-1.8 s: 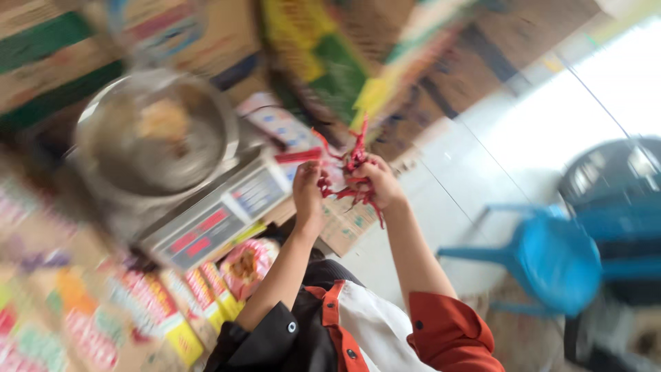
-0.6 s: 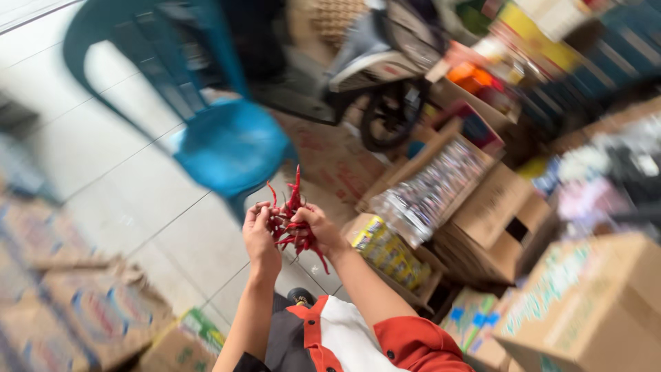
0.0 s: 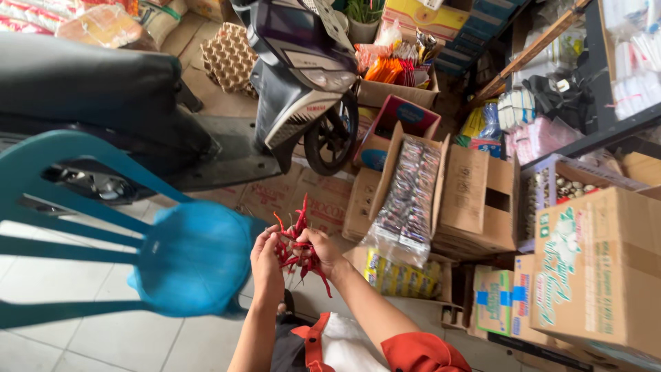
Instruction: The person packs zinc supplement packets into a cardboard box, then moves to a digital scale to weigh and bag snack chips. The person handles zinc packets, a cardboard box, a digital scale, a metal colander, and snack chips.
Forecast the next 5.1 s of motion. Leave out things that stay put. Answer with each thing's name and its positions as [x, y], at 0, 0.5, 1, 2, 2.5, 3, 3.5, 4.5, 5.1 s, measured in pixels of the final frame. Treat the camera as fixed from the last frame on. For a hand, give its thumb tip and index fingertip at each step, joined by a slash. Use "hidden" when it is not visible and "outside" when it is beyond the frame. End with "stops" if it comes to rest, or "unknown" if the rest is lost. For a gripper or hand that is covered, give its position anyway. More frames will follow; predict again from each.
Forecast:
bunch of red chili peppers: [297, 246] [314, 179] [348, 117] [419, 73] [419, 64] outside outside hidden hidden
left hand: [273, 235]/[278, 227] [306, 181]/[309, 174] [341, 113]/[346, 107] [423, 69]/[414, 59] [411, 54]/[404, 51] [398, 36]/[392, 36] [406, 33]/[402, 32] [442, 163]/[443, 164] [348, 278]/[349, 284]
right hand: [301, 238]/[294, 234] [308, 181]/[305, 183] [341, 121]/[340, 116] [420, 84]/[419, 83] [423, 69]/[423, 69] outside outside [417, 211]/[416, 214] [257, 331]/[257, 332]

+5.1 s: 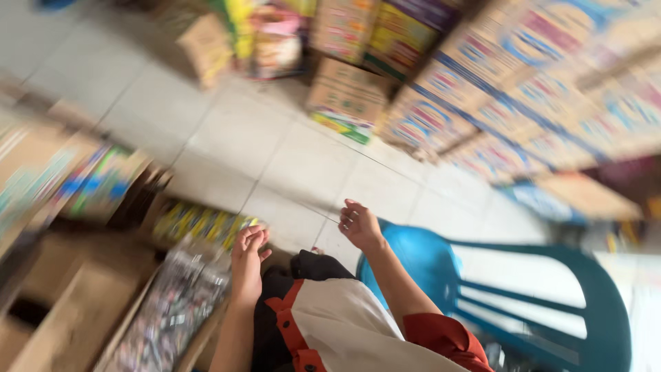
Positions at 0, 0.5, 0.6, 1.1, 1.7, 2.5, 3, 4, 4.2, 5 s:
blue plastic chair: [434, 274] [434, 274] [434, 274] [436, 285] [365, 183] [261, 135] [244, 95] [251, 88] [245, 86] [213, 138]
left hand: [259, 234]/[258, 228] [385, 249]/[386, 246] [387, 255]/[388, 252] [380, 249]/[379, 248] [406, 216]/[393, 160] [250, 162]/[265, 160] [191, 101]/[195, 102] [150, 87]/[160, 79] [129, 79]/[140, 70] [204, 56]/[209, 38]
right hand: [347, 204]/[347, 203] [573, 328]/[585, 327] [580, 353]/outside [566, 345]/[580, 358] [380, 132]/[383, 133] [338, 127]/[350, 137] [297, 149]/[327, 116] [288, 120]/[281, 109] [274, 124]/[266, 112] [297, 94]/[293, 89]

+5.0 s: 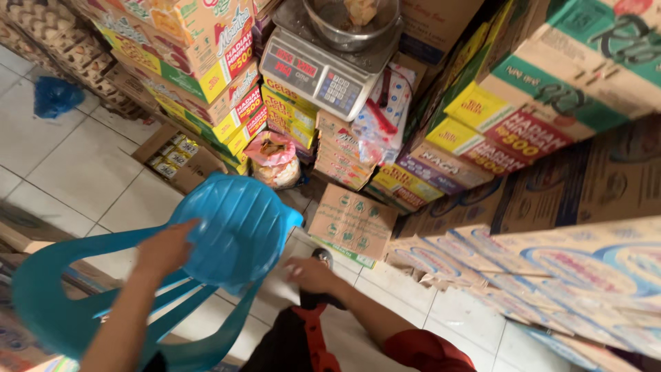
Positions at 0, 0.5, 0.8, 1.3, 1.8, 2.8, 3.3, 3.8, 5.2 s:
large pink-rimmed bag of chips: [273, 159] [273, 159] [273, 159] [273, 159] [273, 159] [273, 159] [273, 159] [273, 159] [271, 172]
left hand: [186, 247]/[194, 221] [312, 210]/[313, 194] [327, 197]/[328, 180] [313, 204]/[311, 187] [314, 193]/[313, 177] [332, 165]/[336, 161] [323, 181]/[323, 175] [293, 172]/[289, 155] [259, 171]/[254, 181]
right hand: [289, 279]/[286, 268] [355, 199]/[352, 191] [373, 187]/[372, 182] [384, 192]/[382, 186] [388, 184]/[386, 178] [320, 160]/[320, 157] [310, 185]/[309, 180] [292, 176]/[291, 177] [286, 170]/[288, 172]

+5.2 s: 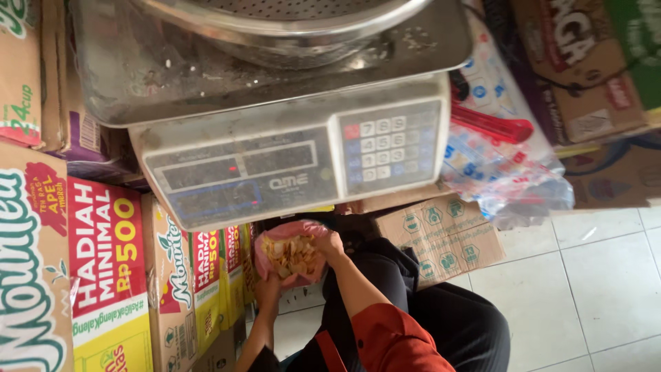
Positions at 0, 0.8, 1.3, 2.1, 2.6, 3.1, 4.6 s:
blue plastic chair: [250, 336] [250, 336] [250, 336] [250, 336] [250, 336] [353, 358] [381, 303]
large pink-rimmed bag of chips: [290, 254] [373, 249] [381, 257] [462, 232] [459, 240] stops
left hand: [274, 263]/[275, 275] [342, 231]/[332, 246] [363, 229]/[342, 239] [425, 218]/[408, 224] [389, 259]/[383, 268] [341, 360]/[338, 355] [361, 203]/[362, 190]
right hand: [304, 234]/[305, 231] [407, 241]/[409, 228] [406, 260]/[410, 253] [491, 227]/[500, 218] [452, 267]/[460, 256] [346, 353]/[341, 343] [395, 191]/[388, 176]

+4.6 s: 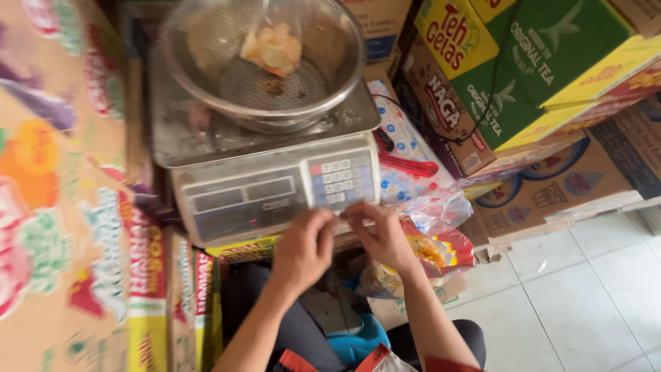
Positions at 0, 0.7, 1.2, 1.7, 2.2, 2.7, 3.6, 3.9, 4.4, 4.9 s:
small clear plastic bag of chips: [273, 41] [273, 41] [273, 41] [280, 36] [292, 3] [427, 202] [395, 257] [385, 264] [370, 268] [377, 267]
left hand: [327, 229]/[328, 220] [266, 147]/[247, 145] [257, 146]/[245, 143] [188, 151]/[186, 135] [239, 152]/[235, 136] [401, 192]/[387, 149] [381, 267]/[390, 257] [372, 261]/[383, 243] [359, 267]/[370, 244] [366, 266]/[377, 248]
right hand: [354, 223]/[348, 212] [313, 132]/[320, 133] [334, 110]/[333, 103] [291, 14]/outside outside [520, 127]/[521, 129] [417, 254]/[412, 244] [402, 277]/[393, 269] [399, 298]/[389, 301] [368, 276]/[367, 250]

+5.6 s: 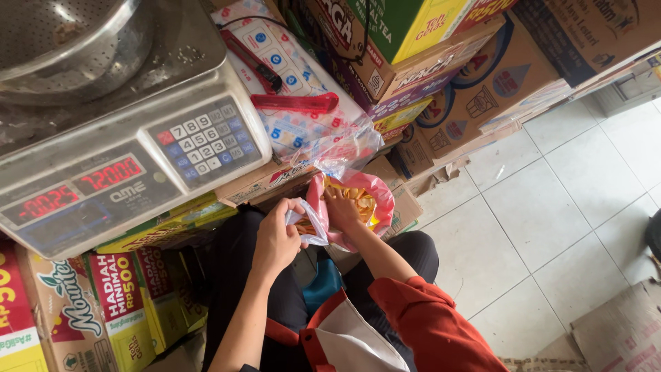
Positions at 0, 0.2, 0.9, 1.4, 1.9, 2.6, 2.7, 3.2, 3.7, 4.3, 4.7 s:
small clear plastic bag of chips: [307, 222] [306, 228] [304, 224] [331, 202] [335, 199] [341, 197] [341, 198] [335, 195] [328, 203] stops
handful of yellow chips: hidden hidden [340, 192] [370, 174] [353, 175] [347, 180] hidden hidden hidden hidden hidden
left hand: [290, 226]/[300, 211] [288, 228]/[303, 209] [284, 228]/[302, 208] [319, 204]/[329, 179] [344, 199]/[349, 170] [356, 192]/[358, 162] [355, 191]/[359, 166] [335, 204]/[333, 174] [324, 210]/[327, 180] stops
right hand: [326, 209]/[323, 189] [325, 214]/[321, 195] [326, 203]/[324, 199] [370, 180]/[361, 170] [351, 179]/[347, 166] [358, 178]/[351, 166] [360, 176]/[350, 164] [342, 209]/[343, 195] [351, 187]/[359, 176] [340, 194]/[343, 186] [345, 201]/[343, 199]

